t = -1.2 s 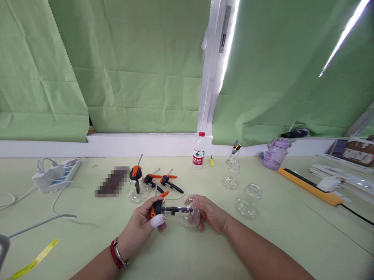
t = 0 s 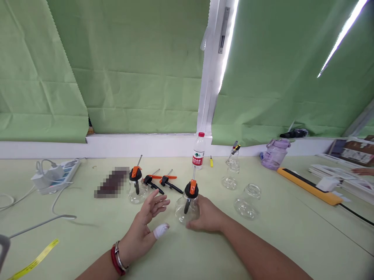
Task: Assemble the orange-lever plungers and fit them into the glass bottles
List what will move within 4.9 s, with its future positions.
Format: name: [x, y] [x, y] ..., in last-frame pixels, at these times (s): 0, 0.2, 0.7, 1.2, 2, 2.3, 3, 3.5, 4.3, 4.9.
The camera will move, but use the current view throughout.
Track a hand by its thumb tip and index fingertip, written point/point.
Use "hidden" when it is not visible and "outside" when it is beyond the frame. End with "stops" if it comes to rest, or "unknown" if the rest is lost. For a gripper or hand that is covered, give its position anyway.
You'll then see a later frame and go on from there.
glass bottle with orange-lever plunger: [188, 203] [192, 194] [202, 176] stops
black plunger with orange lever: [169, 182] [169, 182] [169, 182] [169, 182] [165, 202] [161, 209] [160, 208] [154, 201] [157, 202] [164, 207]
clear glass bottle: [247, 202] [247, 202] [247, 202] [247, 202] [247, 202] [247, 202] [236, 198] [208, 205] [207, 199] [197, 208]
left hand: [165, 220]/[158, 191] [162, 217]/[159, 193] [161, 215]/[161, 195] [161, 215]/[162, 195] [164, 208]/[155, 186] [166, 215]/[164, 201] [164, 212]/[159, 201] [157, 204]/[154, 195] [156, 204]/[156, 195] [163, 212]/[162, 200]
right hand: [189, 225]/[186, 202] [193, 215]/[194, 199] [203, 190]/[207, 175] [189, 195]/[185, 185] [183, 207]/[179, 209] [210, 214]/[209, 202] [229, 207]/[242, 195] [208, 219]/[210, 195] [219, 186]/[213, 187] [211, 195]/[205, 193]

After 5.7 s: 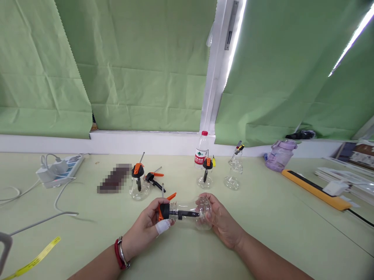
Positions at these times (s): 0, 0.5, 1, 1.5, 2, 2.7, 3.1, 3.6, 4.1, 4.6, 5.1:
left hand: [172, 220]/[173, 204] [173, 220]/[173, 203] [173, 221]/[173, 204] [173, 223]/[174, 204] [174, 227]/[174, 207] [172, 225]/[173, 206] [173, 228]/[174, 206] [171, 222]/[172, 204] [172, 224]/[172, 206] [172, 225]/[172, 206] [171, 222]/[171, 204]
right hand: [206, 212]/[202, 198] [206, 213]/[201, 199] [204, 217]/[202, 200] [204, 220]/[201, 202] [204, 221]/[200, 202] [204, 217]/[199, 196] [206, 204]/[195, 203] [203, 218]/[197, 196] [205, 206]/[195, 219] [205, 210]/[193, 210] [204, 221]/[198, 194]

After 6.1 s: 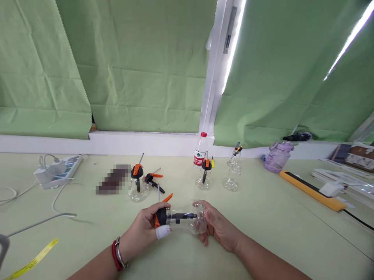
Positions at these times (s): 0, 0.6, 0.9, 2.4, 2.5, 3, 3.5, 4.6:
left hand: [172, 229]/[172, 208] [171, 224]/[170, 206] [172, 227]/[172, 206] [171, 229]/[172, 207] [170, 227]/[171, 206] [171, 227]/[171, 206] [170, 221]/[169, 204] [170, 223]/[170, 203]
right hand: [205, 208]/[193, 207] [205, 215]/[196, 196] [207, 209]/[192, 206] [205, 210]/[191, 209] [203, 220]/[195, 197] [204, 215]/[192, 200] [203, 219]/[197, 193] [202, 220]/[196, 194]

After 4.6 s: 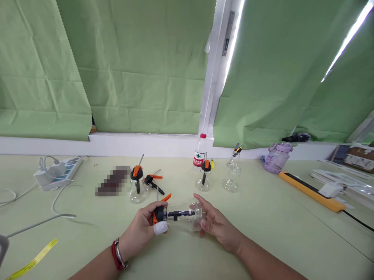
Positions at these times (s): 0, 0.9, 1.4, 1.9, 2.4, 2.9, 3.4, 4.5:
black plunger with orange lever: [166, 214] [166, 213] [167, 215] [167, 216] [167, 216] [167, 217] [168, 217] [184, 168]
clear glass bottle: [186, 215] [186, 215] [186, 216] [186, 217] [186, 219] [186, 219] [186, 219] [181, 180]
left hand: [169, 224]/[170, 205] [169, 223]/[170, 205] [170, 225]/[170, 206] [170, 227]/[171, 207] [171, 227]/[171, 208] [171, 227]/[170, 208] [169, 227]/[166, 196] [166, 227]/[170, 203]
right hand: [202, 221]/[196, 195] [201, 221]/[196, 195] [201, 214]/[193, 200] [200, 211]/[192, 204] [200, 211]/[192, 206] [200, 211]/[192, 207] [191, 231]/[189, 204] [178, 182]/[187, 166]

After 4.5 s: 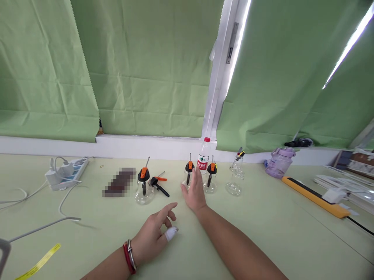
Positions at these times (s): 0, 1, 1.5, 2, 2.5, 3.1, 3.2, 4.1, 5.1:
black plunger with orange lever: [157, 184] [183, 219] [185, 222] [187, 229] [184, 235] [174, 212] [174, 212] [180, 222] [181, 225]
clear glass bottle: [235, 183] [235, 183] [236, 181] [254, 176] [233, 199] [222, 203] [222, 205] [200, 222] [202, 227]
left hand: [174, 228]/[177, 205] [172, 230]/[179, 209] [173, 239]/[182, 211] [177, 243]/[183, 215] [183, 251]/[186, 221] [173, 220]/[174, 202] [173, 221]/[175, 202] [179, 232]/[181, 210] [181, 234]/[184, 213]
right hand: [183, 185]/[192, 169] [214, 207]/[211, 204] [228, 188]/[240, 182] [241, 180]/[256, 178] [236, 216]/[230, 190] [231, 213]/[225, 192] [232, 216]/[224, 195] [211, 237]/[203, 208] [207, 207]/[200, 215]

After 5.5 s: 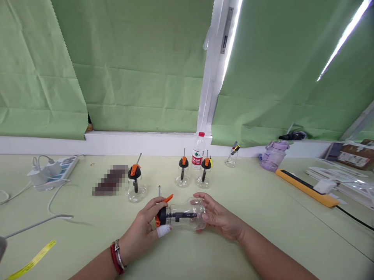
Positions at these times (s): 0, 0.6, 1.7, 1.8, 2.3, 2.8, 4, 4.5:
right hand: [204, 214]/[196, 197] [205, 203]/[194, 207] [204, 217]/[194, 194] [203, 212]/[191, 203] [203, 218]/[195, 190] [203, 202]/[190, 205] [201, 211]/[192, 196] [202, 220]/[196, 190]

